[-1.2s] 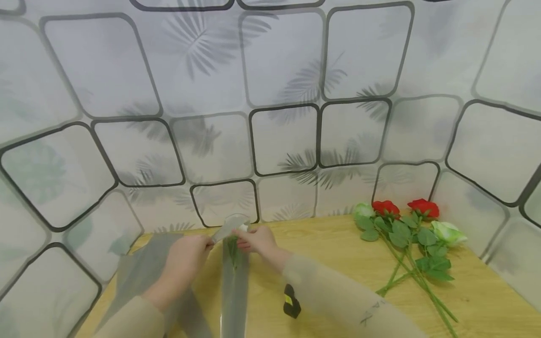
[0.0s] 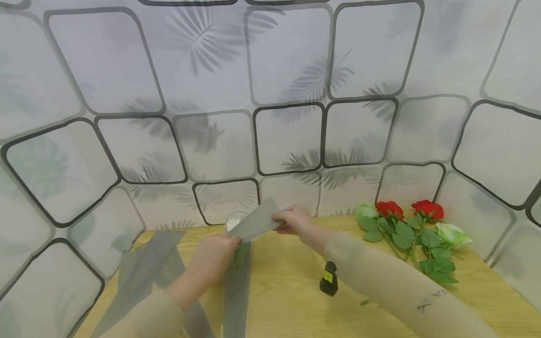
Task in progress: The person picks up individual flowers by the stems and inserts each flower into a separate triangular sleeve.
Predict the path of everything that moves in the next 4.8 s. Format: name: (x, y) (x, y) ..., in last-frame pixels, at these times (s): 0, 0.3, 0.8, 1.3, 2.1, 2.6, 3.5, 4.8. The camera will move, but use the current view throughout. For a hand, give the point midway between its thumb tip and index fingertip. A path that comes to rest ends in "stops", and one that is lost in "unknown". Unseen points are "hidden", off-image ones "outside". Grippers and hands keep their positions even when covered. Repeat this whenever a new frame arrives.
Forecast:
translucent gray triangular sleeve: (249, 227) (257, 235) (269, 244) (220, 276) (224, 279) (226, 279) (268, 291) (263, 287)
left hand: (236, 244) (241, 252) (264, 257) (286, 253) (294, 263) (298, 263) (289, 261) (283, 261)
right hand: (272, 218) (278, 228) (286, 234) (288, 250) (299, 258) (296, 262) (309, 270) (311, 272)

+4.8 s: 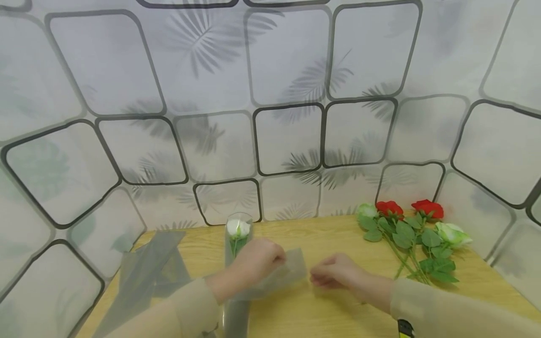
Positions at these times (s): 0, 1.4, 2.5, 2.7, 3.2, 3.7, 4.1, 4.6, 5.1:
red rose with leafy stem: (407, 245) (407, 245) (405, 242) (405, 242) (408, 242) (412, 244) (413, 247) (413, 239) (409, 231)
left hand: (283, 261) (276, 264) (275, 265) stops
right hand: (311, 272) (391, 231) (401, 260) (403, 259) (408, 253) (418, 252) (419, 262) (418, 254) (408, 241)

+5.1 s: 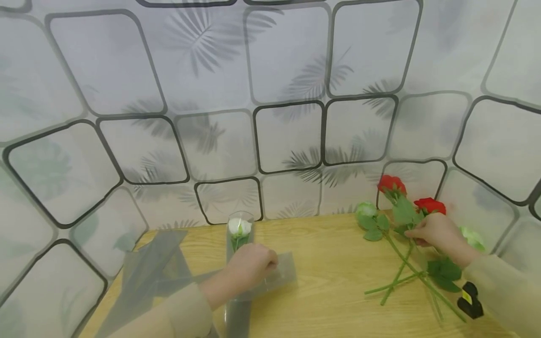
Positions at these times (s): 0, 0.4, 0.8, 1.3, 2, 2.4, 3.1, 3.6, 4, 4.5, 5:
translucent gray triangular sleeve: (259, 288) (259, 287) (258, 286) (260, 284) (260, 283) (260, 283) (261, 282) (261, 280) (262, 278) (263, 274) (264, 271)
red rose with leafy stem: (410, 228) (397, 217) (382, 211) (373, 197) (346, 197) (335, 208) (330, 213) (320, 225) (315, 233) stops
left hand: (274, 266) (274, 265) (275, 264) (277, 262) (280, 261) (281, 257) (282, 254) (282, 251) (284, 249) (285, 245) (288, 241)
right hand: (410, 239) (394, 224) (377, 214) (363, 199) (339, 198) (328, 208) (323, 215) (312, 230) (306, 235) (301, 236) (305, 230)

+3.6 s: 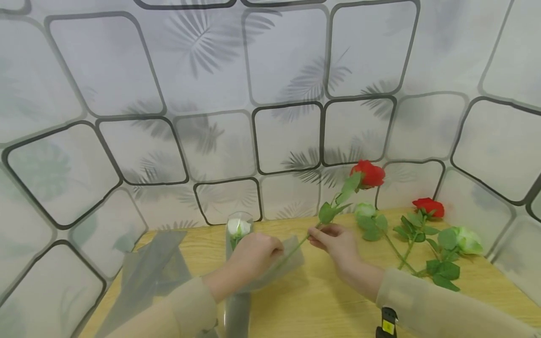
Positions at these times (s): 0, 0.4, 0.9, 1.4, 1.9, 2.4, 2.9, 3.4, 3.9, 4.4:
red rose with leafy stem: (319, 225) (314, 233) (311, 234) (310, 231) (316, 230) (305, 243) (313, 234) (314, 233) (309, 237) (295, 244)
left hand: (281, 251) (283, 249) (284, 245) (287, 242) (289, 245) (288, 243) (282, 247) (281, 246) (281, 244) (286, 240)
right hand: (311, 230) (304, 236) (300, 236) (304, 230) (314, 223) (299, 243) (320, 221) (324, 221) (325, 222) (310, 235)

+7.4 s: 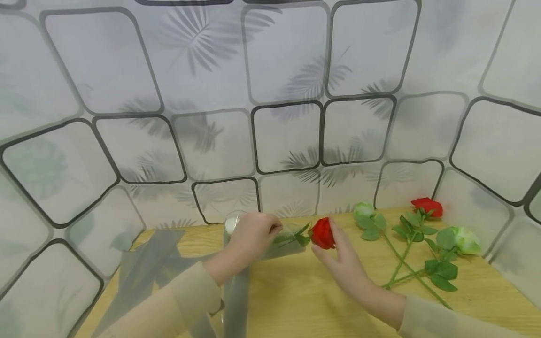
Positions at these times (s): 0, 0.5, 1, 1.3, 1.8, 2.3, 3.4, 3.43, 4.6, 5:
translucent gray triangular sleeve: (265, 254) (269, 257) (271, 257) (270, 255) (224, 252) (221, 256) (272, 252) (272, 252) (251, 258) (252, 257)
red rose with leafy stem: (281, 240) (288, 241) (293, 240) (292, 238) (287, 241) (287, 242) (291, 237) (290, 238) (269, 250) (270, 250)
left hand: (282, 228) (287, 231) (289, 232) (288, 230) (289, 232) (289, 232) (294, 225) (294, 225) (271, 233) (252, 248)
right hand: (322, 231) (304, 238) (296, 243) (299, 245) (292, 248) (293, 247) (292, 250) (292, 249) (298, 249) (301, 250)

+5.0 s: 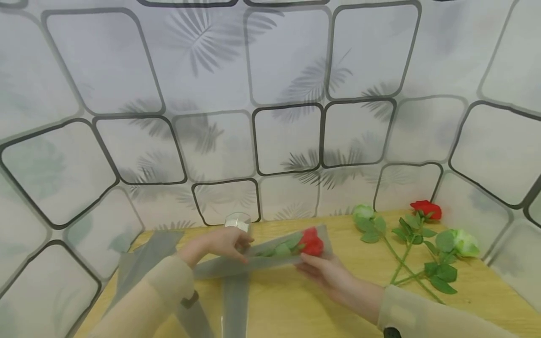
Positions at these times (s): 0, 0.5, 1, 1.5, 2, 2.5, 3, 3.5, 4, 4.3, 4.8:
translucent gray triangular sleeve: (252, 259) (252, 261) (259, 272) (265, 273) (271, 279) (268, 282) (264, 284) (264, 285) (265, 290) stops
red rose with leafy stem: (270, 252) (270, 251) (278, 250) (273, 249) (272, 257) (267, 263) (265, 264) (262, 266) (267, 253) stops
left hand: (252, 250) (241, 263) (254, 268) (268, 266) (266, 274) (262, 281) (257, 281) (249, 283) (244, 275) (235, 270) (205, 268)
right hand: (301, 252) (306, 240) (308, 219) (283, 243) (279, 256) (276, 265) (273, 265) (274, 262) (264, 252) (248, 265) (239, 285)

